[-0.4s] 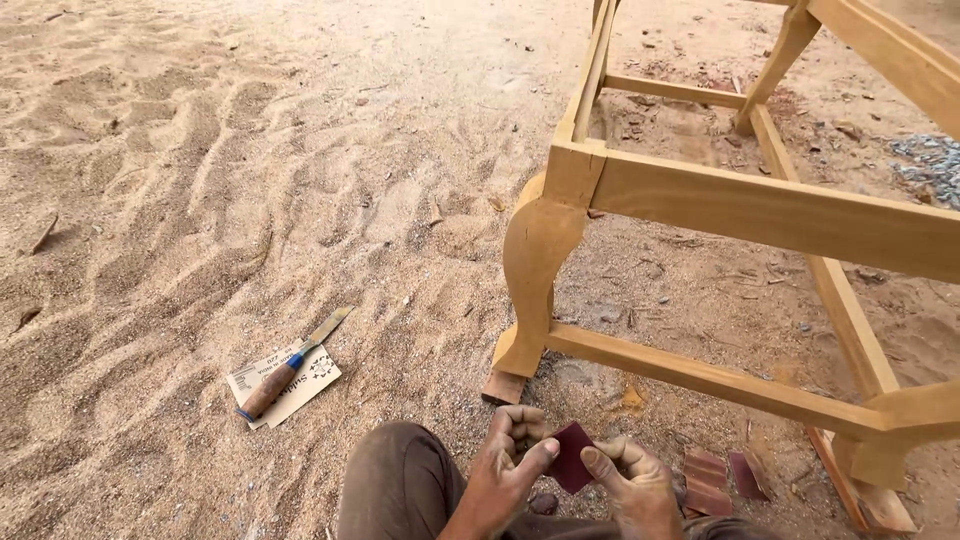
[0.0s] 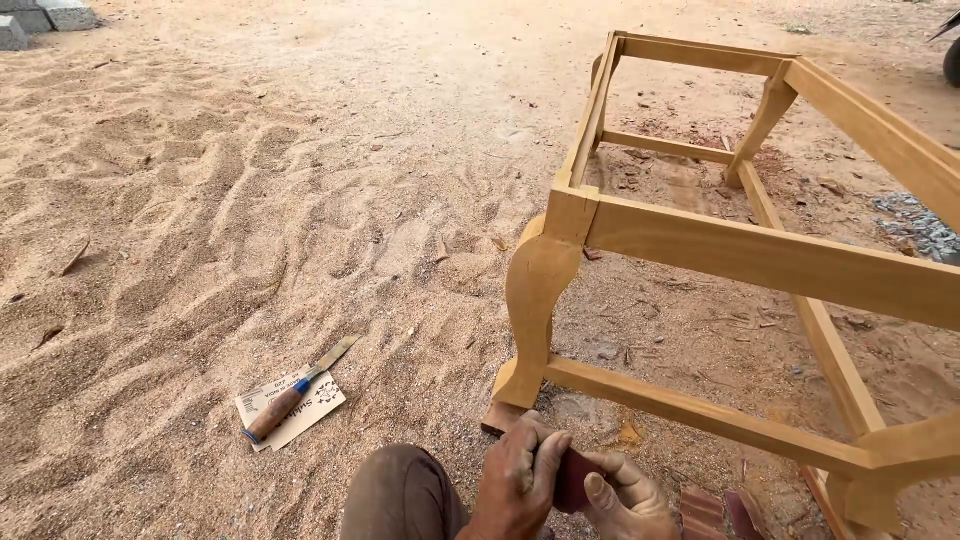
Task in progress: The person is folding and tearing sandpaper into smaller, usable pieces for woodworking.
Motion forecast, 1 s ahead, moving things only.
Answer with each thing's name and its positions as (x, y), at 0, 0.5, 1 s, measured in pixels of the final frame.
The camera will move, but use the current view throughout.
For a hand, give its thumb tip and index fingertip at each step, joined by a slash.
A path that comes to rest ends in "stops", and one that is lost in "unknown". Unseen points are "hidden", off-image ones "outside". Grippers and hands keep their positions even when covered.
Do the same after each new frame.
small maroon sandpaper piece: (573, 478) (613, 492) (635, 504)
left hand: (567, 440)/(557, 451) (592, 468)/(586, 473) (610, 516)/(607, 512)
right hand: (592, 476)/(580, 464) (636, 484)/(625, 455) (668, 502)/(651, 474)

